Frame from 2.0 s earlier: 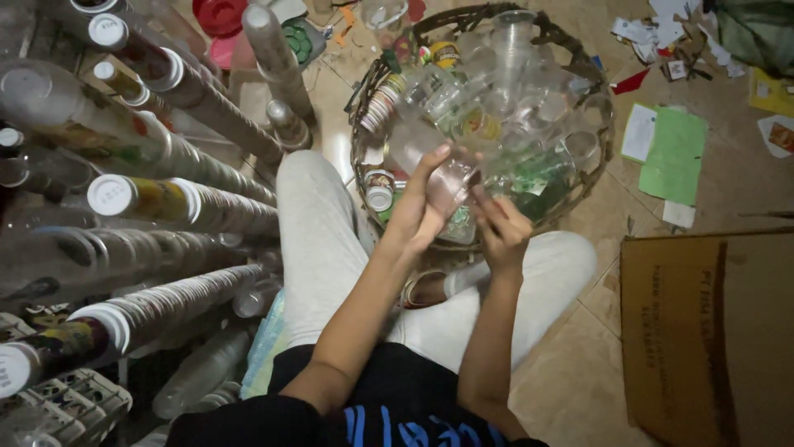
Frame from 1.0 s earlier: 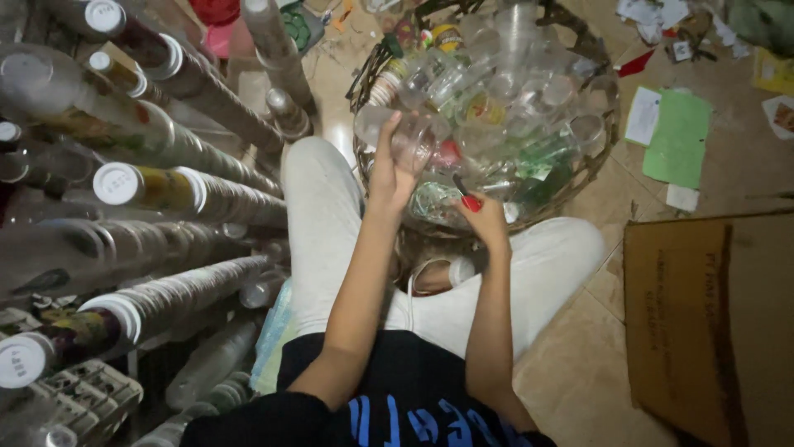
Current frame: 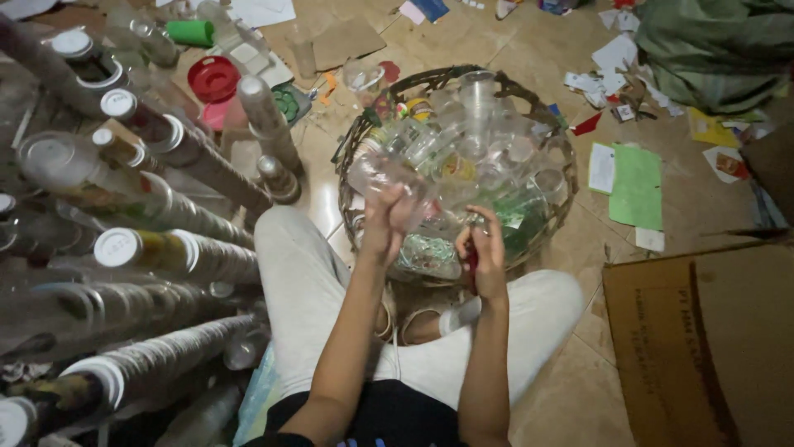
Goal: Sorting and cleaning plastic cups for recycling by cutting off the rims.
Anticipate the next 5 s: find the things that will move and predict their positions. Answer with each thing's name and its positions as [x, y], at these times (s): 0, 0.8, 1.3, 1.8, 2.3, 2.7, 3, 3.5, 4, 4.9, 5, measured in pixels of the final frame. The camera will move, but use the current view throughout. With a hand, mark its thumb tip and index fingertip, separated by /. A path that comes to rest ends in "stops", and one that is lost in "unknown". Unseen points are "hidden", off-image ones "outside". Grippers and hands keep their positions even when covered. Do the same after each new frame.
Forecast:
clear plastic cup: [391, 187] [391, 214] [395, 227] [418, 223] [416, 213] [406, 199] [411, 199] [414, 205] [429, 219] [425, 216] [414, 212]
red-handled knife: [473, 252] [448, 254] [451, 263] [472, 253] [473, 243] [459, 240] [466, 234] [471, 247] [482, 252] [483, 237] [474, 250]
left hand: [398, 182]/[391, 178] [422, 198]/[365, 168] [434, 209]/[369, 189] [449, 206]/[386, 183] [443, 194]/[385, 170] [431, 178]/[373, 162] [438, 180]/[381, 163] [446, 192]/[391, 164] [459, 211]/[403, 177] [460, 206]/[405, 177] [443, 199]/[391, 172]
right hand: [478, 227]/[470, 206] [441, 272]/[444, 246] [450, 281]/[445, 259] [467, 273]/[462, 248] [468, 260]/[465, 235] [455, 252]/[451, 231] [462, 249]/[457, 229] [461, 259]/[462, 237] [471, 267]/[475, 241] [478, 253]/[477, 229] [465, 264]/[465, 243]

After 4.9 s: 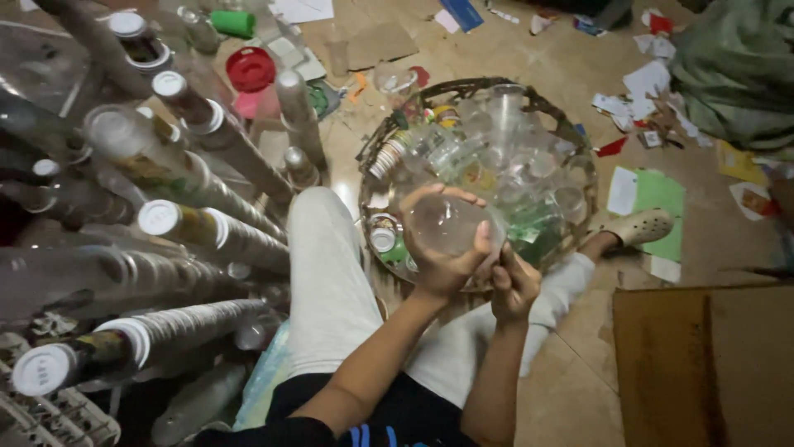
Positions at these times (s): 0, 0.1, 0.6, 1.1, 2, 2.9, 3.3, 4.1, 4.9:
clear plastic cup: [453, 228] [442, 224] [438, 223] [436, 226] [444, 244] [434, 238] [437, 241] [442, 244] [429, 230]
red-handled knife: [505, 255] [494, 267] [485, 274] [482, 272] [494, 276] [486, 271] [489, 275] [487, 267] [481, 270]
left hand: [489, 222]/[437, 187] [473, 213]/[423, 181] [456, 212]/[412, 180] [450, 213]/[415, 184] [476, 250]/[432, 205] [468, 241]/[422, 201] [468, 243]/[423, 202] [473, 245]/[431, 207] [445, 227]/[415, 188]
right hand: [497, 271]/[500, 246] [484, 280]/[485, 258] [476, 294]/[475, 277] [472, 283]/[478, 262] [491, 288]/[487, 263] [485, 288]/[480, 264] [486, 287]/[484, 266] [485, 282]/[481, 259] [473, 285]/[470, 264]

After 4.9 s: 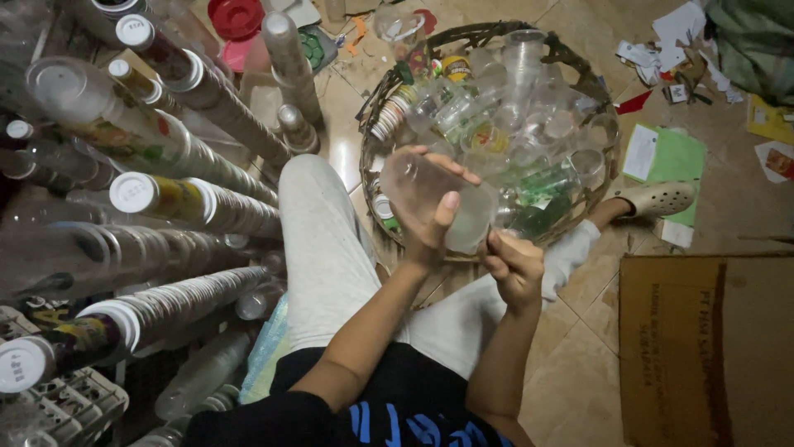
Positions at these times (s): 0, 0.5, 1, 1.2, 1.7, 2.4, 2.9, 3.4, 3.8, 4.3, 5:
clear plastic cup: [437, 199] [437, 182] [424, 198] [426, 200] [427, 203] [432, 205] [432, 208] [431, 205] [429, 203] [423, 176] [455, 96]
red-handled knife: [491, 240] [488, 208] [461, 239] [466, 240] [460, 240] [464, 241] [469, 241] [475, 237] [473, 240] [472, 236] [449, 230]
left hand: [455, 195]/[421, 150] [463, 176]/[428, 139] [436, 193]/[403, 182] [425, 200]/[398, 187] [435, 215]/[412, 192] [436, 222]/[422, 195] [434, 222]/[420, 195] [433, 219]/[420, 193] [439, 224]/[426, 195] [442, 195]/[421, 172] [480, 117]/[455, 101]
right hand: [483, 256]/[480, 233] [483, 227]/[483, 203] [463, 207]/[461, 195] [470, 207]/[469, 195] [467, 210]/[471, 198] [476, 211]/[463, 228] [485, 215]/[475, 227] [496, 213]/[478, 227] [496, 214]/[482, 225] [494, 213]/[482, 227] [424, 252]/[445, 201]

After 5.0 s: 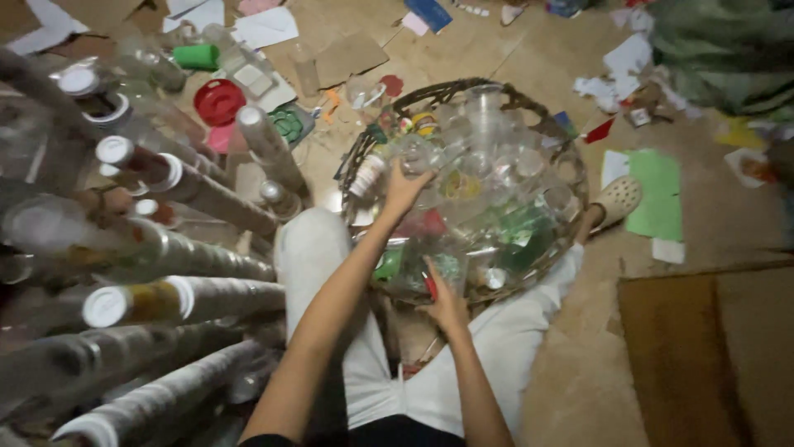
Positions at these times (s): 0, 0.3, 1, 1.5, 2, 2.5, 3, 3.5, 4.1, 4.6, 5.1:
clear plastic cup: [416, 155] [400, 149] [393, 154] [389, 157] [387, 162] [387, 171] [391, 182] [389, 182] [393, 183] stops
red-handled knife: [431, 283] [435, 272] [430, 201] [425, 201] [426, 218] [429, 243] [428, 258] [426, 256] [423, 254] [423, 255] [422, 265]
woven basket of plastic cups: [464, 190] [466, 184] [490, 140] [483, 139] [472, 149] [469, 166] [460, 181] [447, 184] stops
left hand: [442, 173]/[417, 159] [424, 153]/[402, 144] [405, 139]/[394, 146] [390, 138]/[378, 147] [392, 138]/[384, 148] [380, 144]/[380, 153] [387, 159]/[390, 165] [386, 160]/[388, 169] [397, 163]/[391, 169] [397, 164]/[389, 170] [399, 159]/[394, 164]
right hand: [409, 308]/[422, 255] [418, 298]/[435, 245] [423, 223]/[432, 177] [411, 227]/[438, 176] [409, 247]/[431, 195] [413, 273]/[431, 227] [418, 284]/[422, 242] [419, 281]/[420, 244] [419, 277]/[421, 246] [419, 276]/[419, 246] [427, 285]/[429, 265]

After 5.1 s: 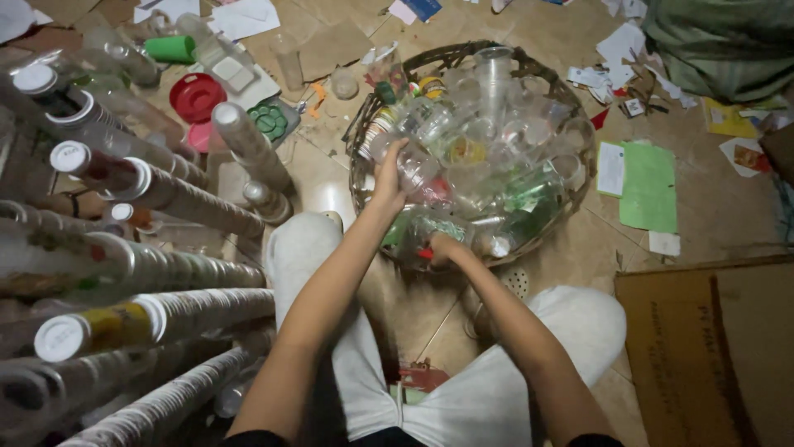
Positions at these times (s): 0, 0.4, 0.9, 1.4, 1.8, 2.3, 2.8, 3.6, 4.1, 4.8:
clear plastic cup: [406, 159] [378, 142] [398, 164] [414, 177] [416, 172] [417, 173] [397, 169] [425, 177] stops
red-handled knife: [426, 252] [437, 240] [474, 233] [470, 217] [471, 210] [467, 212] [467, 214] [483, 199] [482, 201] [473, 205]
left hand: [406, 136]/[400, 144] [407, 129]/[357, 117] [417, 150]/[373, 128] [443, 163]/[385, 147] [437, 151]/[383, 139] [426, 152]/[384, 150] [404, 140]/[358, 137] [455, 161]/[399, 144] [453, 168]/[401, 144] [445, 179]/[407, 143]
right hand: [431, 271]/[432, 252] [423, 252]/[430, 237] [460, 234]/[454, 213] [458, 222]/[462, 214] [460, 212]/[462, 214] [452, 212]/[465, 215] [454, 214]/[462, 213] [473, 201]/[477, 217] [476, 202]/[476, 223] [468, 212]/[472, 230]

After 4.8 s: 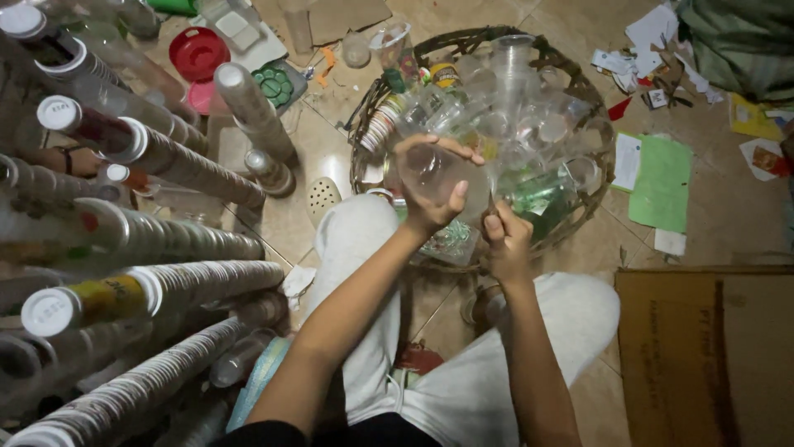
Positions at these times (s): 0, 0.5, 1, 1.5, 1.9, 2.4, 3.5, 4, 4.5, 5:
clear plastic cup: [445, 175] [453, 183] [456, 186] [418, 155] [424, 150] [426, 139] [420, 153] [411, 151] [407, 155] [398, 146]
red-handled knife: [494, 209] [512, 214] [512, 221] [468, 217] [482, 209] [485, 212] [479, 202] [467, 200] [465, 192] [455, 198]
left hand: [472, 182]/[434, 139] [487, 190]/[447, 150] [484, 189]/[447, 153] [425, 138]/[415, 128] [430, 134]/[409, 116] [442, 135]/[408, 96] [439, 139]/[394, 124] [429, 133]/[384, 128] [427, 138]/[381, 132] [415, 133]/[375, 130]
right hand: [488, 216]/[488, 233] [487, 206]/[490, 208] [494, 207]/[488, 222] [445, 231]/[450, 228] [455, 231]/[465, 213] [471, 234]/[482, 217] [459, 199]/[482, 213] [446, 195]/[470, 210] [448, 183]/[462, 207] [437, 192]/[459, 212]

